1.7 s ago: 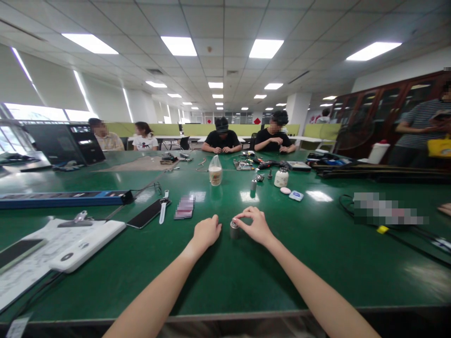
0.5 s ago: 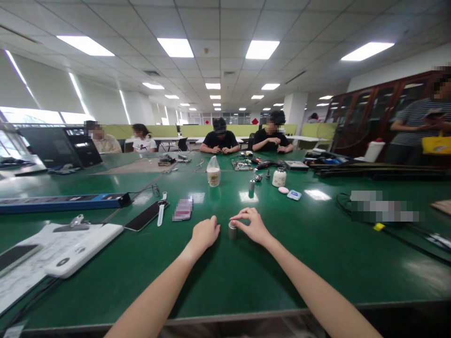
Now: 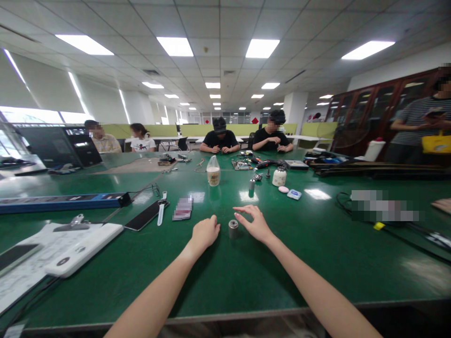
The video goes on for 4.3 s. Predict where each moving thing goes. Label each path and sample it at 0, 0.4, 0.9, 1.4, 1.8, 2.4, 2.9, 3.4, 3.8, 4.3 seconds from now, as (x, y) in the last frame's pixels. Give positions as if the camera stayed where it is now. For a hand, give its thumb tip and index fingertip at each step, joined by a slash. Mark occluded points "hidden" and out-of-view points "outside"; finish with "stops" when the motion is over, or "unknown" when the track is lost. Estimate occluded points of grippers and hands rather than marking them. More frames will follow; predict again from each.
small metal pin: (235, 212) (232, 221) (240, 223) (240, 225) (234, 216) (235, 213) (236, 212) (241, 215) (239, 224) (232, 219)
right hand: (236, 216)/(234, 209) (232, 223)/(232, 221) (241, 224)/(240, 223) (241, 227)/(241, 224) (235, 217)/(234, 216) (233, 223)/(231, 216) (237, 214)/(236, 212) (243, 217)/(242, 217) (240, 225)/(241, 223) (234, 220)/(233, 218)

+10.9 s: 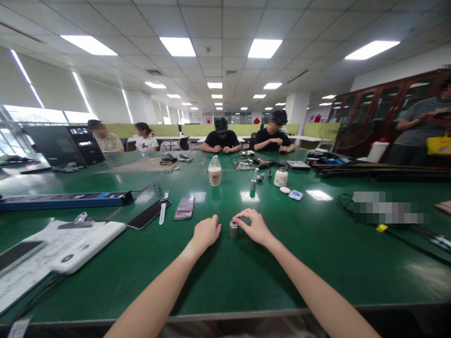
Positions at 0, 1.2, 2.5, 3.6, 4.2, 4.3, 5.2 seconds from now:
right hand: (235, 219)/(234, 219) (237, 214)/(237, 213) (237, 216)/(236, 216) (234, 222)/(234, 222) (242, 223)/(242, 222) (242, 222)/(242, 221) (234, 218)/(232, 217)

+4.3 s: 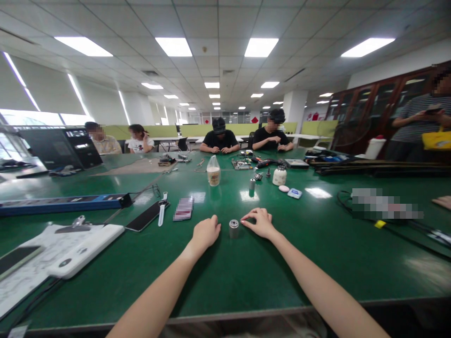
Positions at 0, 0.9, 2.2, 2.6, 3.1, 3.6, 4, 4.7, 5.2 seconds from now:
small metal pin: (241, 220) (232, 218) (240, 220) (241, 221) (232, 220) (232, 221) (232, 217) (239, 222) (236, 213)
right hand: (242, 221)/(242, 220) (234, 218)/(232, 217) (242, 222)/(242, 220) (243, 220)/(243, 220) (234, 221)/(231, 221) (234, 222)/(231, 220) (235, 217)/(232, 217) (240, 226)/(240, 221) (238, 215)/(236, 214)

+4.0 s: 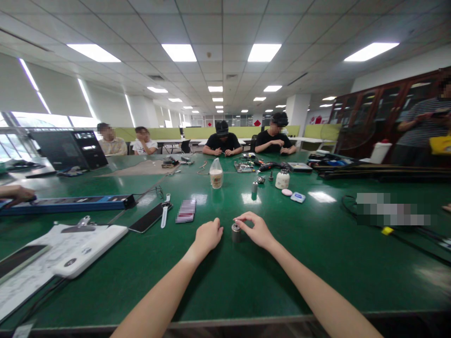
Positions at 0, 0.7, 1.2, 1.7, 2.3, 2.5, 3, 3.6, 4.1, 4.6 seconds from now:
right hand: (238, 221)/(234, 221) (243, 230)/(242, 224) (241, 218)/(238, 218) (236, 225)/(234, 223) (236, 222)/(236, 222) (242, 218)/(241, 217) (244, 227)/(243, 224) (237, 223)/(235, 222) (236, 223)/(234, 223) (236, 226)/(235, 224)

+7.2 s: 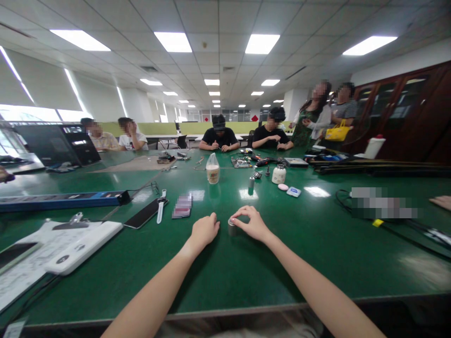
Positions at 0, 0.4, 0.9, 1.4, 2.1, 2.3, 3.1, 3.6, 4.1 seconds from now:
small metal pin: (231, 219) (238, 216) (239, 221) (231, 218) (232, 219) (236, 209) (238, 215) (231, 218) (231, 219)
right hand: (232, 221)/(231, 219) (241, 217)/(240, 215) (241, 221)/(241, 220) (233, 218)/(231, 219) (233, 219)/(233, 219) (239, 211)/(237, 210) (241, 216)/(240, 216) (233, 219)/(231, 219) (232, 220)/(230, 219)

